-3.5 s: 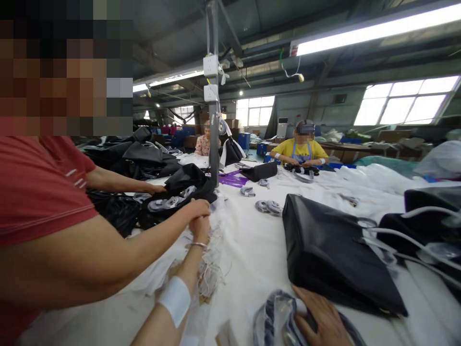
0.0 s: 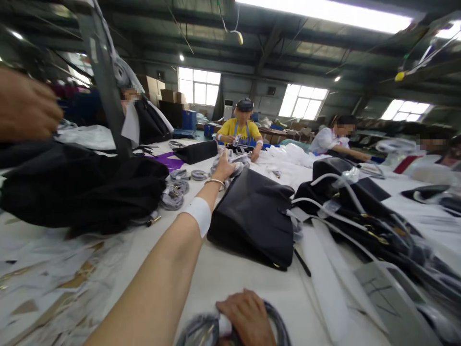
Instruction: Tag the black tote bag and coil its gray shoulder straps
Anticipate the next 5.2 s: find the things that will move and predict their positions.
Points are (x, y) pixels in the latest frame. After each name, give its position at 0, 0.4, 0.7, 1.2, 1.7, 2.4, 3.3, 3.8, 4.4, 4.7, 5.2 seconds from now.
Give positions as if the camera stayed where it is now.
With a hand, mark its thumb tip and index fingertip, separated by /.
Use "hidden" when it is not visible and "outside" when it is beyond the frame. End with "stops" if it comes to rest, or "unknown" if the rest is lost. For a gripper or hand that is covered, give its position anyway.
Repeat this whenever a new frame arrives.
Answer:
black leather tote bag: (256, 216) (256, 216) (256, 216) (256, 216) (256, 216) (256, 216) (275, 210) (280, 228) stops
coiled gray strap: (171, 199) (171, 199) (171, 199) (147, 224) (144, 342) (144, 342) (144, 342) (140, 339) (143, 335) stops
coiled gray strap: hidden (170, 201) (170, 201) (192, 216) (198, 265) stops
coiled gray strap: hidden (156, 186) (153, 186) (160, 264) stops
coiled gray strap: hidden hidden hidden (141, 192) (145, 195) (187, 221) stops
left hand: (232, 166)/(224, 153) (153, 188)/(151, 184) (149, 186)/(146, 184) (195, 210)/(188, 205) (158, 197)/(153, 193) (217, 205)/(215, 209) (241, 200)/(237, 205) outside/(137, 284) (106, 295)/(122, 268) (114, 257)/(122, 248) outside
right hand: (212, 338)/(213, 311) (225, 336)/(215, 313) (228, 335)/(217, 312) (229, 335)/(217, 313) (227, 337)/(217, 313) (226, 339)/(216, 314) stops

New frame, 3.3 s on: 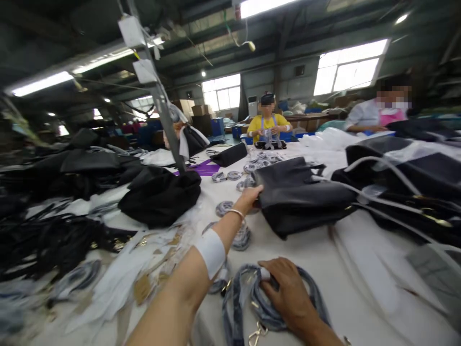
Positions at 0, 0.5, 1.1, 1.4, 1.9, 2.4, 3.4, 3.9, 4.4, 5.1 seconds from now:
black leather tote bag: (299, 195) (304, 210) stops
paper hang tag: hidden (200, 342) (200, 342) (200, 342) outside outside outside stops
left hand: (265, 189)/(263, 193) (207, 276)/(204, 245) (189, 250)/(194, 238) (188, 231)/(191, 227) outside/(216, 343) outside unknown

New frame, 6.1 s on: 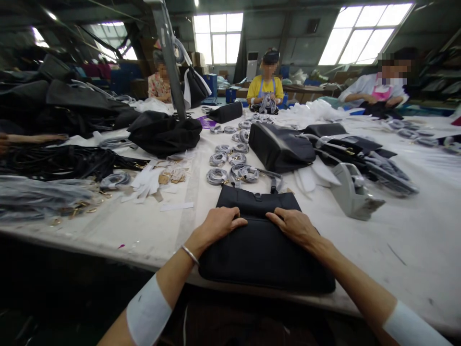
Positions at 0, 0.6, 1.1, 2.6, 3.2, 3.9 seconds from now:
black tote bag with gold clasp: (263, 245) (263, 243) (262, 253) (254, 240) (248, 239) (249, 229)
left hand: (245, 219)/(239, 222) (225, 197)/(218, 206) (224, 213)/(222, 218) (246, 214)/(237, 220) (222, 211)/(213, 216) (266, 230)/(272, 215)
right hand: (269, 214)/(278, 223) (293, 202)/(300, 198) (293, 214)/(292, 216) (261, 211)/(268, 222) (295, 215)/(298, 228) (298, 217)/(300, 215)

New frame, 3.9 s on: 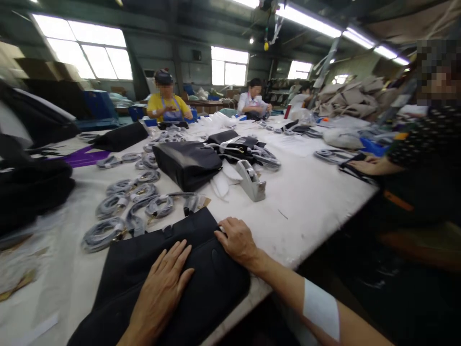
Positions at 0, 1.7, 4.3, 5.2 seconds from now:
black tote bag with gold clasp: (169, 284) (157, 285) (148, 243) (148, 243)
left hand: (188, 270)/(191, 245) (205, 237)/(211, 232) (222, 225)/(221, 228) (212, 228)/(216, 229)
right hand: (215, 231)/(217, 227) (260, 248)/(254, 249) (196, 159)/(191, 159) (205, 185)/(210, 175)

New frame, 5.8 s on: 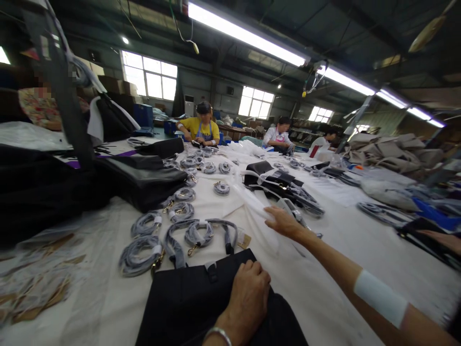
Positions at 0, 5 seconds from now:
white foam strip in clear plastic sleeve: (258, 210) (215, 257)
left hand: (265, 283)/(268, 288) (189, 247)/(192, 244)
right hand: (268, 221)/(263, 210) (261, 262)/(263, 265)

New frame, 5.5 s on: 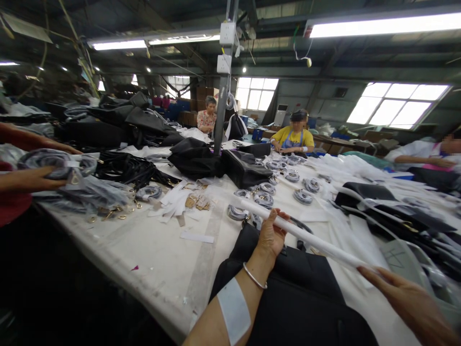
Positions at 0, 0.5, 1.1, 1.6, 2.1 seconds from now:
white foam strip in clear plastic sleeve: (299, 234) (299, 238) (304, 235) (299, 231) (308, 232)
left hand: (275, 210)/(278, 212) (272, 208)/(276, 216) (267, 207)/(273, 213) (265, 206)/(270, 212) (260, 207)/(267, 211)
right hand: (363, 263)/(362, 271) outside (374, 271)/(366, 275) (379, 263)/(380, 257) outside

